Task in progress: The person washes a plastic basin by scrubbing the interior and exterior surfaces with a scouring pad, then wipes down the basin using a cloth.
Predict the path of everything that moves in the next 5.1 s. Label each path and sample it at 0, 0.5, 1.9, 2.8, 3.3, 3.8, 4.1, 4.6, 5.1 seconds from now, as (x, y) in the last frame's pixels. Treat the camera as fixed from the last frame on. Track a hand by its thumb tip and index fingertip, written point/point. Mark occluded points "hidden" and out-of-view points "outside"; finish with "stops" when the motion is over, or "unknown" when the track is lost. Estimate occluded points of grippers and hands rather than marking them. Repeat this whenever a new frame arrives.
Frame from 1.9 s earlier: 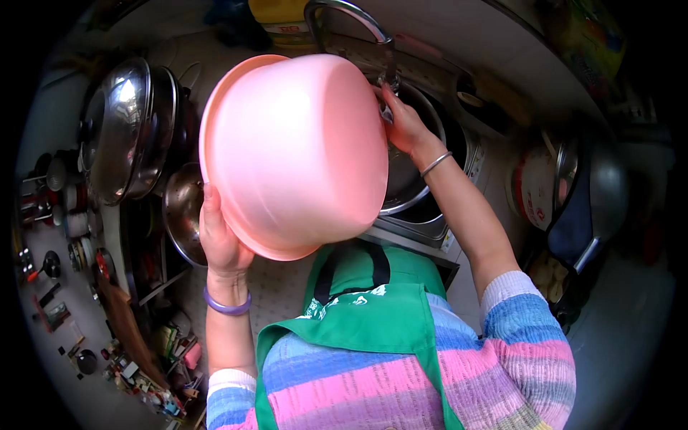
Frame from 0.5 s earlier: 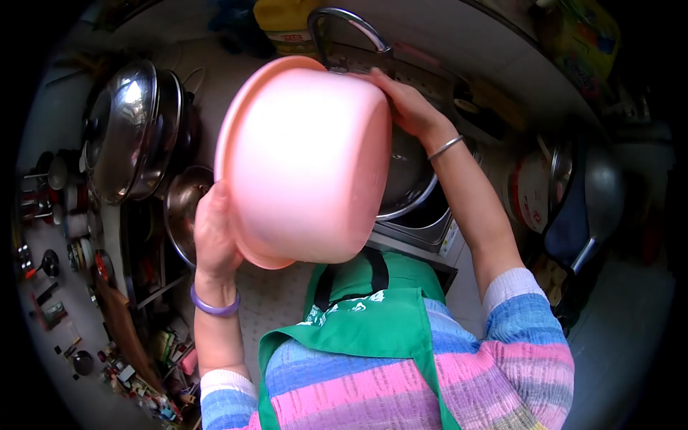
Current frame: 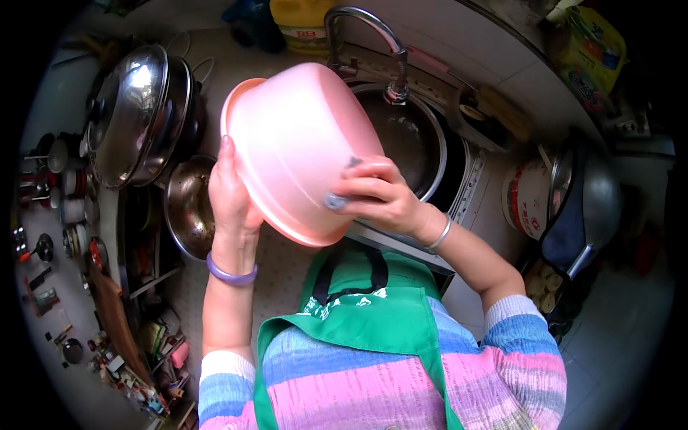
pink plastic basin: (301, 153) (312, 162) (480, 112) (531, 128) (537, 115) (528, 106) (494, 125) (464, 154) (504, 211)
steel bowl with a spoon: (197, 207) (197, 207) (191, 224) (248, 107) stops
green and grey cloth: hidden hidden (187, 212) (187, 212) (219, 182) (218, 221) (203, 285) (462, 187) (397, 169)
left hand: (225, 139)/(253, 125) (190, 174)/(211, 142) (204, 248)/(212, 244) (248, 134)/(262, 134) (244, 175)/(246, 162) (213, 191)/(220, 185) (207, 209)/(235, 148) (345, 125)/(361, 86) (359, 199)/(391, 145)
right hand: (356, 208)/(347, 206) (406, 181)/(402, 163) (470, 221)/(477, 209) (511, 230)/(525, 221) (530, 223)/(545, 216) (533, 215)/(524, 211) (507, 233)/(500, 235) (524, 232)/(537, 224) (382, 195)/(370, 165)

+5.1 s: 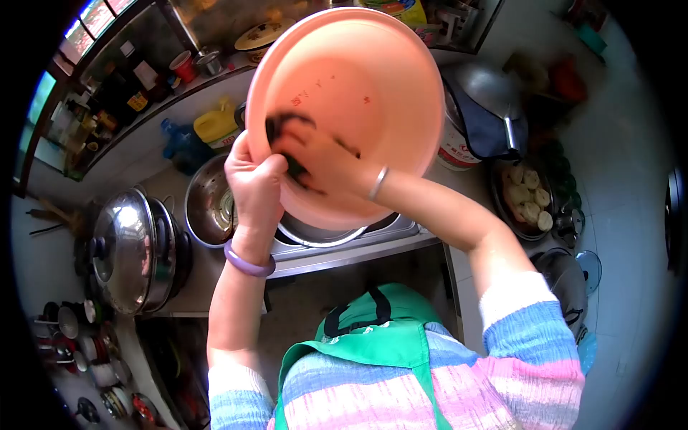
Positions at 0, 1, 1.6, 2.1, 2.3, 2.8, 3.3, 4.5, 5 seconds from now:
pink plastic basin: (344, 116) (317, 105) (308, 151) (314, 165) (313, 161) (221, 161) (192, 85) (269, 56) (317, 148)
green and grey cloth: (296, 148) (321, 163) (268, 93) (297, 88) (293, 104) (355, 112) hidden (295, 156) (353, 90)
left hand: (278, 161)/(273, 128) (255, 148)/(249, 129) (244, 179)/(243, 153) (242, 190)/(244, 158) (240, 181)/(244, 145) (215, 175)/(208, 176) (221, 170)/(203, 190) (227, 134)/(212, 142) (235, 144)/(218, 146)
right hand: (305, 174)/(283, 156) (308, 153)/(302, 159) (269, 13)/(243, 18) outside (297, 84)/(304, 45) (365, 89)/(367, 76) (335, 129)/(313, 122) (315, 133)/(304, 132) (375, 66)/(389, 53)

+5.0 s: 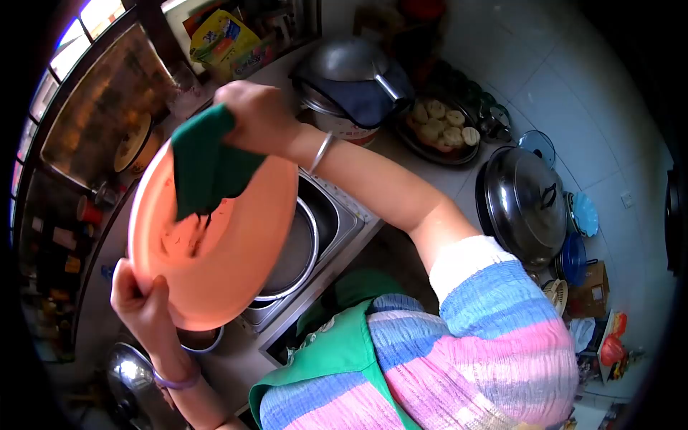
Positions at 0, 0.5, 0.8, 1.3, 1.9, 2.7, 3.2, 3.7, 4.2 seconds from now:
pink plastic basin: (215, 231) (173, 168) (189, 181) (196, 191) (198, 212) (185, 196) (175, 213) (118, 214) (85, 183)
green and grey cloth: (210, 163) (250, 226) (241, 138) (170, 141) (202, 186) (195, 284) (205, 136) (289, 242) (121, 255)
left hand: (154, 273)/(143, 284) (152, 266)/(146, 293) (172, 276)/(161, 299) (183, 293)/(160, 295) (189, 296)/(164, 281) (155, 308)/(137, 297) (149, 295)/(132, 278) (135, 308)/(122, 301) (176, 302)/(178, 293)
right hand: (217, 125)/(222, 104) (255, 219)/(246, 213) (231, 143)/(221, 126) (168, 165)/(151, 149) (208, 173)/(196, 156) (210, 272)/(185, 274) (218, 125)/(191, 119) (285, 204)/(254, 205) (134, 286)/(109, 248)

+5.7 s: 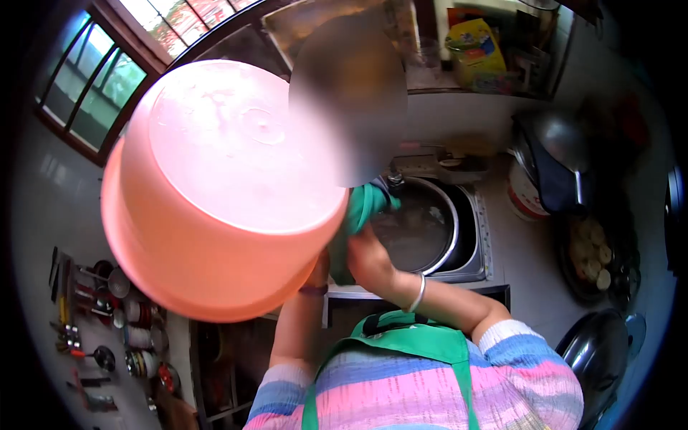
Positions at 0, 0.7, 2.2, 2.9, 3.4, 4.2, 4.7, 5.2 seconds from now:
pink plastic basin: (228, 188) (268, 190) (307, 133) (312, 156) (360, 205) (372, 240) (349, 202) (378, 147)
green and grey cloth: (363, 215) (298, 236) (335, 190) (325, 169) (372, 111) (333, 184) (388, 153) (372, 185)
left hand: (307, 219)/(313, 224) (319, 221)/(326, 233) (318, 215)/(330, 196) (319, 225)/(320, 213) (304, 225)/(293, 189) (306, 225)/(310, 205) (298, 220)/(296, 211) (341, 219)/(329, 234)
right hand: (351, 228)/(337, 207) (319, 271)/(294, 249) (326, 195)/(321, 144) (314, 183)/(301, 162) (336, 101)/(333, 69) (323, 161)/(327, 120) (397, 126)/(419, 111) (383, 192)/(374, 189)

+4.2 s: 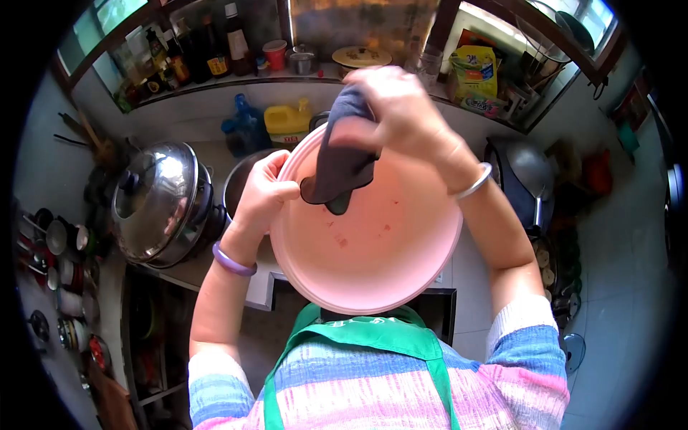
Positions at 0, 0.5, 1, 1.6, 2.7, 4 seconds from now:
pink plastic basin: (365, 217) (361, 172) (402, 125) (402, 139) (404, 163) (374, 97)
green and grey cloth: (344, 150) (382, 139) (356, 167) (420, 129) (395, 90) (357, 271)
left hand: (297, 190)/(305, 169) (300, 179)/(301, 169) (348, 188)/(336, 201) (333, 158)/(327, 156) (342, 199)/(335, 175) (268, 116)/(282, 98)
right hand: (341, 124)/(357, 85) (399, 116)/(423, 109) (366, 176)/(356, 171) (442, 90)/(463, 94) (378, 103)/(400, 86) (373, 261)/(354, 244)

